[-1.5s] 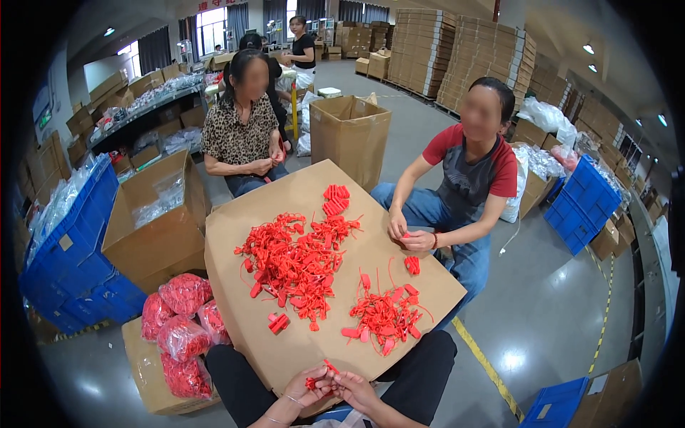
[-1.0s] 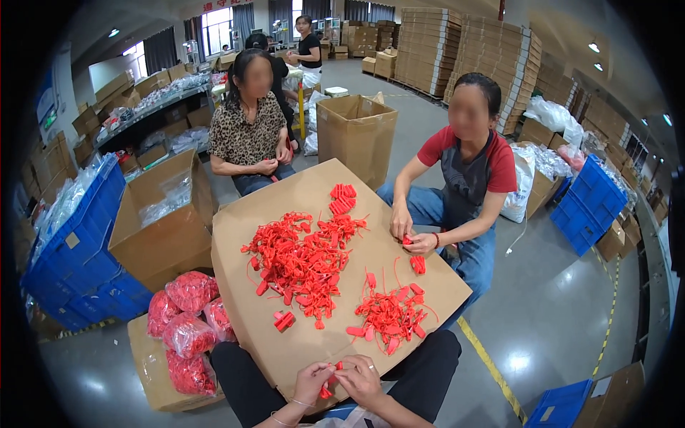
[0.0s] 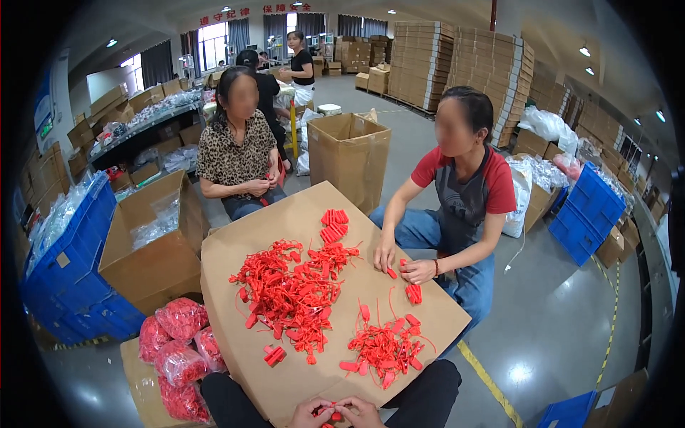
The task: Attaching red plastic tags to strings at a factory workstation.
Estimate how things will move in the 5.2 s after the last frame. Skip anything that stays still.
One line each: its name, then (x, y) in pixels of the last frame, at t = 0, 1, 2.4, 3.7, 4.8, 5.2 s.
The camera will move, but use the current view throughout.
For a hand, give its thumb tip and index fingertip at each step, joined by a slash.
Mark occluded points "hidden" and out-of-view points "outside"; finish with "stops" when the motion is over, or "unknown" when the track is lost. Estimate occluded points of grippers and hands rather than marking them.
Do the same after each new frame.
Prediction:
red plastic tags with string: (333, 417) (325, 423) (318, 424) (328, 408) (325, 416) (323, 415)
left hand: (333, 411)/(332, 407) (325, 412)/(326, 412) (317, 410)/(319, 415) (320, 414)/(323, 406) (324, 419)/(324, 412) (320, 421)/(320, 413)
right hand: (338, 407)/(338, 405) (335, 413)/(330, 405) (336, 425)/(329, 418) (337, 407)/(337, 400) (334, 416)/(331, 410) outside/(316, 425)

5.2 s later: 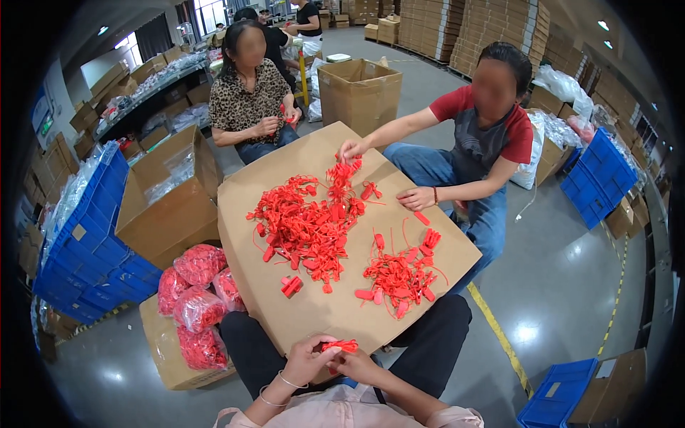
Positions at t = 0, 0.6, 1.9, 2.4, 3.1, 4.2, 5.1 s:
red plastic tags with string: (338, 347) (333, 332) (342, 360) (345, 351) hidden hidden hidden
left hand: (335, 350)/(335, 341) (315, 333)/(312, 325) (337, 360)/(338, 356) (334, 345)/(337, 342) (322, 349)/(327, 347) (297, 292)/(289, 279) (301, 288)/(289, 286)
right hand: (332, 369)/(331, 360) (360, 336)/(360, 323) (345, 360)/(339, 357) (353, 351)/(345, 351) (311, 170)/(308, 166) (397, 312)/(389, 307) (372, 302)/(369, 292)

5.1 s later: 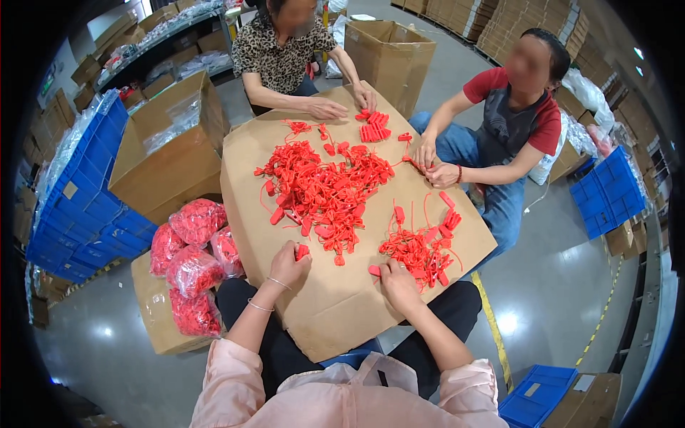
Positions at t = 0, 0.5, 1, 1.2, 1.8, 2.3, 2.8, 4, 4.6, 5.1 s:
red plastic tags with string: (377, 271) (332, 290) (337, 288) (353, 287) (344, 286) (339, 296) (335, 296) (333, 299) (326, 302) (332, 310)
red plastic clip with string: hidden hidden (353, 261) (353, 261) (349, 269) (353, 306) (354, 305) (357, 301) (344, 294) (351, 299)
left hand: (308, 257)/(296, 253) (304, 249)/(293, 253) (313, 266)/(309, 266) (350, 284)/(343, 282) (333, 284)/(329, 282) (347, 294)/(349, 289) (343, 294)/(344, 293) (342, 299)/(342, 297) (315, 296)/(328, 293) (328, 311)/(332, 303)
right hand: (384, 279)/(382, 269) (330, 306)/(324, 296) (370, 281)/(370, 276) (374, 294)/(372, 289) (376, 274)/(381, 271) (361, 291)/(358, 290) (370, 307)/(363, 299) (362, 315)/(353, 311) (355, 310)/(352, 305) (353, 311)/(351, 308)

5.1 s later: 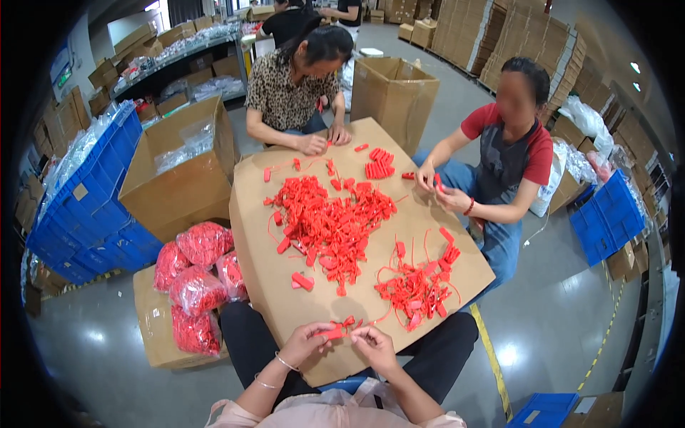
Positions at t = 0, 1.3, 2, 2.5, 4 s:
left hand: (329, 336)/(333, 328) (342, 348)/(348, 335) stops

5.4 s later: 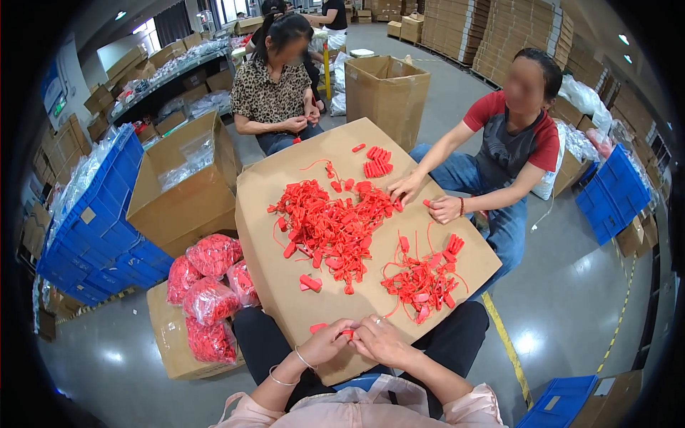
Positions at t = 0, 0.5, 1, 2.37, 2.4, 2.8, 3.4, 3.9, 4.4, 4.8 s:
red plastic tags with string: (347, 335) (356, 317) (371, 318) (355, 326) (355, 326) (351, 324) (359, 335) (357, 343) stops
left hand: (349, 336)/(357, 327) (356, 320)/(361, 311) (352, 323)/(353, 326) (345, 318)/(352, 323) (345, 319)/(351, 323) (351, 325)/(353, 327) (354, 332)/(355, 329) stops
right hand: (355, 343)/(360, 335) (365, 332)/(366, 332) (400, 304)/(395, 300) (361, 331)/(358, 327) (360, 333)/(359, 328) (358, 332)/(358, 327) (362, 333)/(364, 329) (363, 333)/(359, 331) (358, 337)/(360, 333) (362, 332)/(358, 327)

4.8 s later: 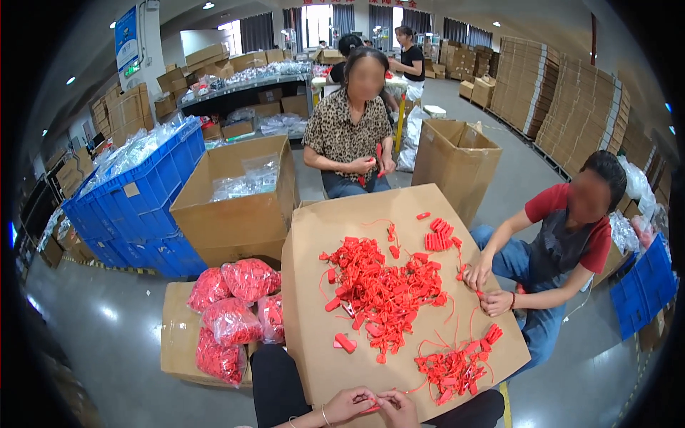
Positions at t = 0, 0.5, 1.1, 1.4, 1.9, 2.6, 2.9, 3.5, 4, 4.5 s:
red plastic tags with string: (372, 408) (374, 427) (367, 422) outside outside (384, 404) (374, 408) (379, 400) (388, 398) (380, 400)
left hand: (374, 403)/(376, 401) (379, 417)/(378, 421) (368, 403)/(371, 406) (372, 412)/(374, 417) (370, 425)/outside (375, 419)/(384, 415) (365, 403)/(369, 401) (376, 400)/(378, 398) (386, 408)/(387, 395) (380, 403)/(383, 398)
right hand: (381, 401)/(378, 395) (381, 408)/(379, 406) (381, 425)/(377, 419) outside/(377, 424) outside (407, 400)/(407, 397) (390, 414)/(388, 410) (386, 405)/(387, 394) (397, 400)/(398, 392) (386, 406)/(388, 396)

